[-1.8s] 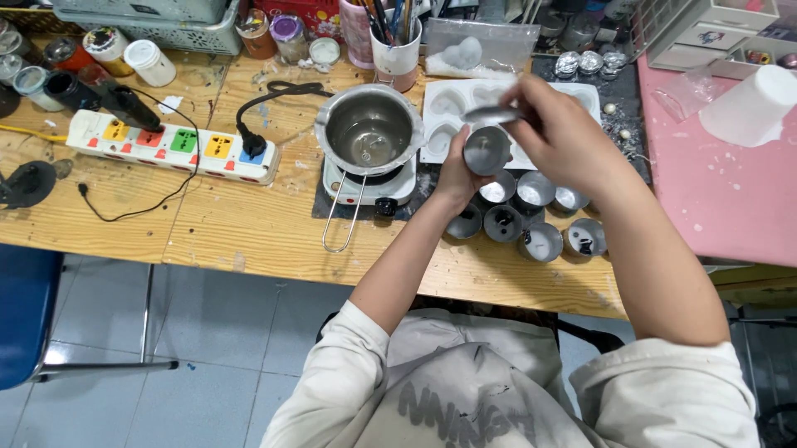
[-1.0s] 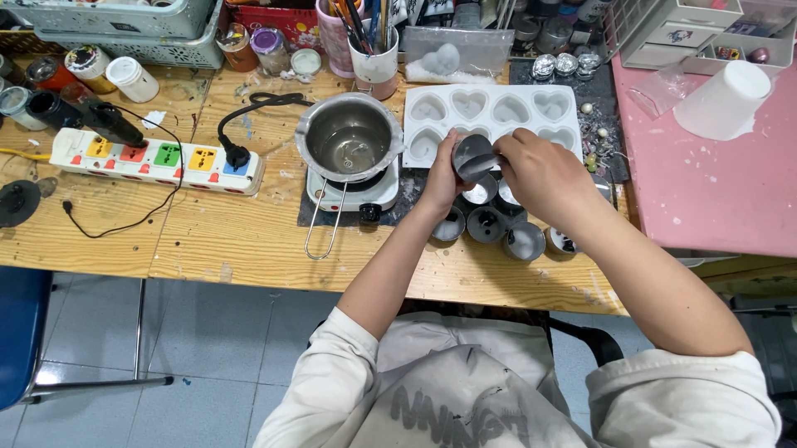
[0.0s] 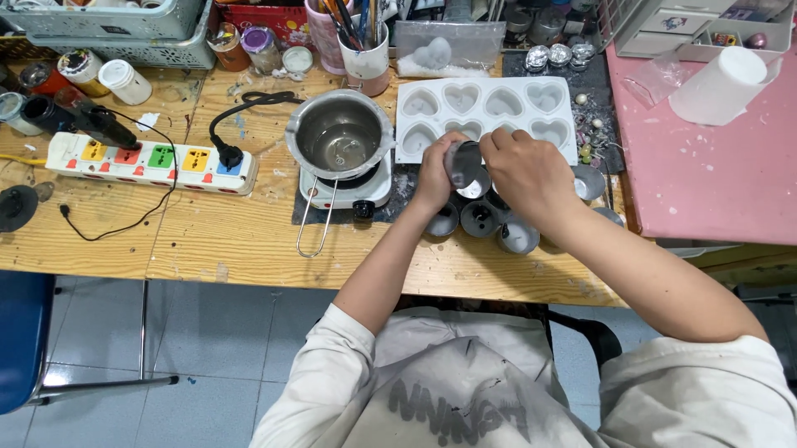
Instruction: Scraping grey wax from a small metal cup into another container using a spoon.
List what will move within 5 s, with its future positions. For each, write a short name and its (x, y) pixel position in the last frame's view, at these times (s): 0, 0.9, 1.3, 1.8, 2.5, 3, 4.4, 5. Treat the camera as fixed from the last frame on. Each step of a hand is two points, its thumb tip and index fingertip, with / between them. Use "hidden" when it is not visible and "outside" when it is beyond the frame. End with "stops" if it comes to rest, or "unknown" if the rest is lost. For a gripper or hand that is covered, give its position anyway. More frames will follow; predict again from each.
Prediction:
small metal cup: (462, 162) (456, 148) (450, 144) (459, 145) (463, 145) (460, 152) (463, 163) (463, 160)
metal spoon: (474, 147) (477, 160) (473, 160) (495, 157) (499, 157) (514, 145) (471, 165) (471, 155)
left hand: (442, 137)/(467, 147) (431, 134)/(460, 135) (421, 140)/(450, 127) (429, 135)/(458, 125) (433, 136)/(463, 126) (432, 130)/(470, 134) (441, 136)/(473, 154) (445, 130)/(473, 150)
right hand: (500, 162)/(497, 155) (489, 173)/(501, 168) (485, 175)/(484, 136) (509, 171)/(504, 140) (487, 168)/(478, 143) (516, 156)/(515, 124) (496, 177)/(497, 170) (492, 176)/(490, 173)

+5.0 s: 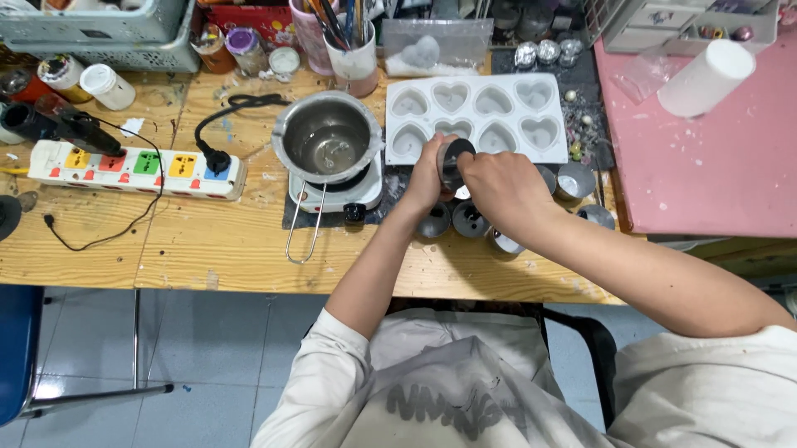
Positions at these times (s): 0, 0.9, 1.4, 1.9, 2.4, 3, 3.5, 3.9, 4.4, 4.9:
small metal cup: (453, 162) (421, 127) (439, 161) (443, 157) (437, 157) (451, 167) (456, 174) (445, 149) stops
metal spoon: (461, 157) (438, 149) (369, 112) (453, 158) (439, 159) (453, 163) (453, 183) (455, 158) (368, 114) (448, 126)
left hand: (435, 132)/(463, 152) (409, 138)/(440, 150) (426, 137)/(445, 147) (413, 133)/(453, 142) (404, 140)/(440, 136) (439, 135)/(467, 151) (453, 149)/(451, 180) (422, 129)/(450, 137) (442, 144)/(451, 158) (416, 132)/(455, 139)
right hand: (482, 178)/(480, 175) (420, 128)/(435, 141) (376, 108)/(375, 99) (485, 165)/(484, 162) (472, 162)/(472, 154) (476, 176)/(475, 172) (478, 189)/(478, 184) (452, 164)/(473, 173) (345, 148)/(355, 100) (449, 129)/(477, 124)

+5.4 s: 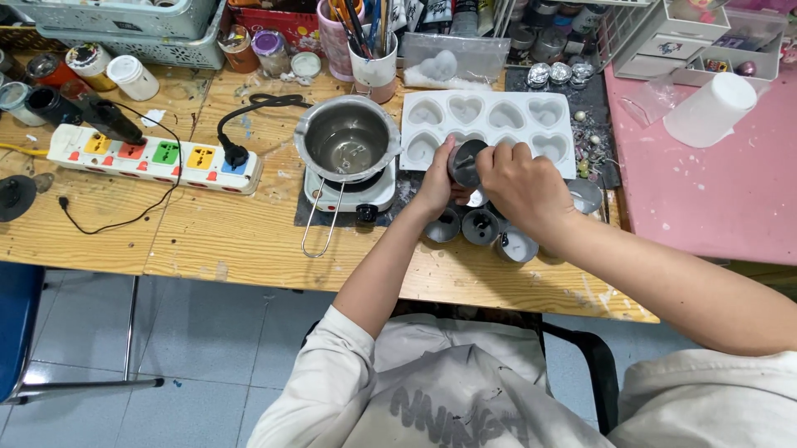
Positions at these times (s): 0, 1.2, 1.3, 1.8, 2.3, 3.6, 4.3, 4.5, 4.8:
small metal cup: (466, 164) (480, 180) (480, 181) (477, 168) (453, 160) (472, 170) (476, 177) stops
metal spoon: (471, 163) hidden hidden (492, 163) (418, 112) (477, 166) (488, 160) (489, 166) (492, 174)
left hand: (448, 136)/(459, 178) (468, 153)/(486, 167) (468, 152)/(487, 168) (459, 149)/(482, 154) (426, 141)/(453, 152) (460, 141)/(467, 180) (464, 147)/(483, 173) (469, 150)/(483, 174) (468, 151)/(484, 167)
right hand: (504, 170)/(506, 168) (509, 194)/(511, 198) (509, 195)/(508, 197) (482, 176)/(489, 194) (407, 119)/(435, 135) (509, 177)/(501, 158) (508, 186)/(501, 183) (491, 184)/(495, 187) (487, 181)/(490, 189)

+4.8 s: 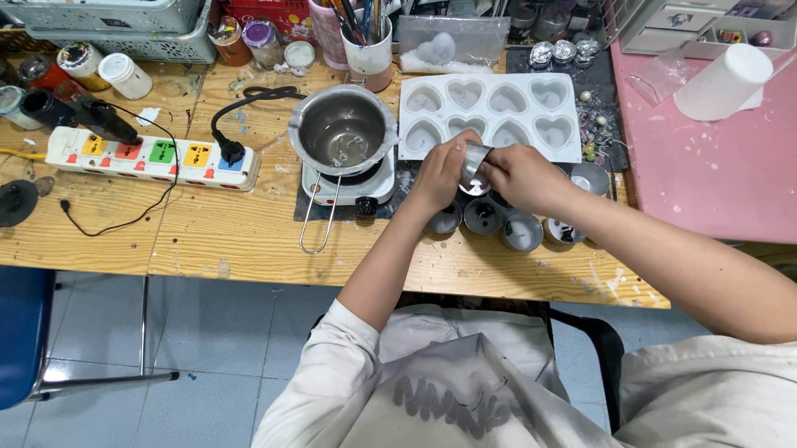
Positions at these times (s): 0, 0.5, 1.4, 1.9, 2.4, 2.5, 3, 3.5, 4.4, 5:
small metal cup: (474, 164) (449, 135) (454, 152) (453, 150) (459, 158) (454, 156) (450, 150) (453, 156) (462, 144) (461, 155)
metal spoon: (487, 162) (451, 149) (435, 106) (466, 136) (471, 143) (468, 150) (463, 133) (463, 136) (471, 139) (472, 137)
left hand: (461, 138)/(478, 155) (430, 134)/(457, 138) (426, 125)/(466, 136) (432, 132)/(465, 134) (443, 136)/(463, 147) (436, 131)/(461, 140) (426, 127)/(462, 136) (437, 133)/(462, 143) (448, 128)/(465, 129) (447, 132)/(465, 144)
right hand: (482, 169)/(486, 177) (449, 132)/(461, 156) (444, 108)/(451, 98) (504, 145)/(501, 133) (495, 154)/(494, 150) (479, 157)/(486, 154) (492, 149)/(495, 145) (488, 151)/(489, 145) (491, 138)/(490, 130) (472, 143)/(491, 147)

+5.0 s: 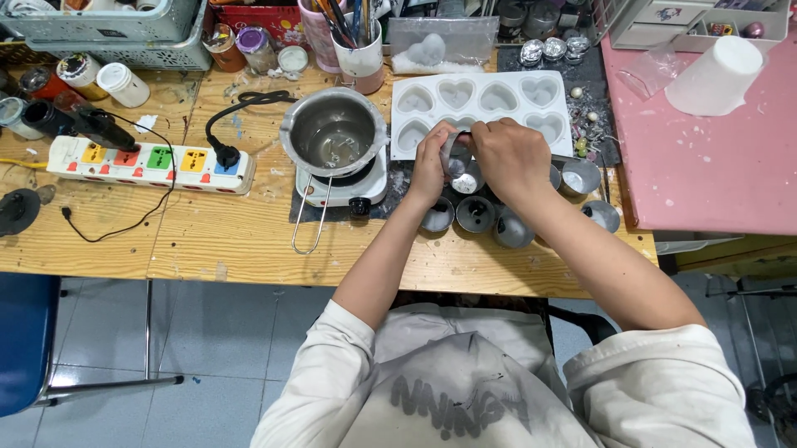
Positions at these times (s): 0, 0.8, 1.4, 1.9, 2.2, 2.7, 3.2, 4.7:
small metal cup: (456, 153) (455, 140) (461, 152) (450, 145) (454, 148) (449, 147) hidden (444, 130)
metal spoon: (466, 134) (474, 130) (469, 137) (473, 125) (472, 162) (475, 134) (364, 123) (449, 128)
left hand: (442, 131)/(459, 142) (470, 135)/(461, 127) (449, 133)/(456, 144) (431, 121)/(457, 135) (434, 123)/(459, 135) (432, 124)/(450, 148) (449, 139)/(452, 155) (419, 134)/(437, 108)
right hand: (466, 141)/(485, 144) (477, 139)/(488, 143) (465, 144)/(485, 149) (462, 130)/(495, 137) (467, 171)/(465, 149) (450, 147)/(454, 126) (371, 134)/(362, 121) (475, 138)/(477, 134)

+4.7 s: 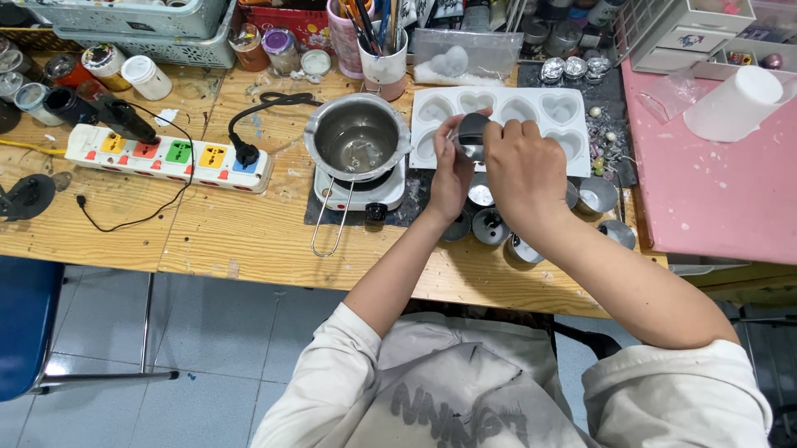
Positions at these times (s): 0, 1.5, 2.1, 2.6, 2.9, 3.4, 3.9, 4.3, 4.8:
small metal cup: (470, 139) (479, 171) (480, 185) (493, 185) (497, 169) (469, 159) (480, 164) stops
metal spoon: (476, 138) (480, 167) (475, 193) (500, 182) (503, 177) (435, 119) (400, 112) (399, 108) (404, 104)
left hand: (444, 142)/(464, 118) (465, 137)/(491, 159) (485, 156)/(481, 184) (480, 152)/(497, 184) (479, 147)/(496, 155) (440, 139)/(468, 150) (448, 140)/(469, 163) (452, 141)/(468, 167) (452, 137)/(471, 160)
right hand: (501, 150)/(503, 146) (509, 182)/(510, 180) (508, 199)/(512, 197) (516, 193)/(519, 193) (497, 177)/(505, 188) (434, 119)/(448, 130) (394, 141)/(420, 114) (385, 140)/(408, 109) (387, 137)/(426, 114)

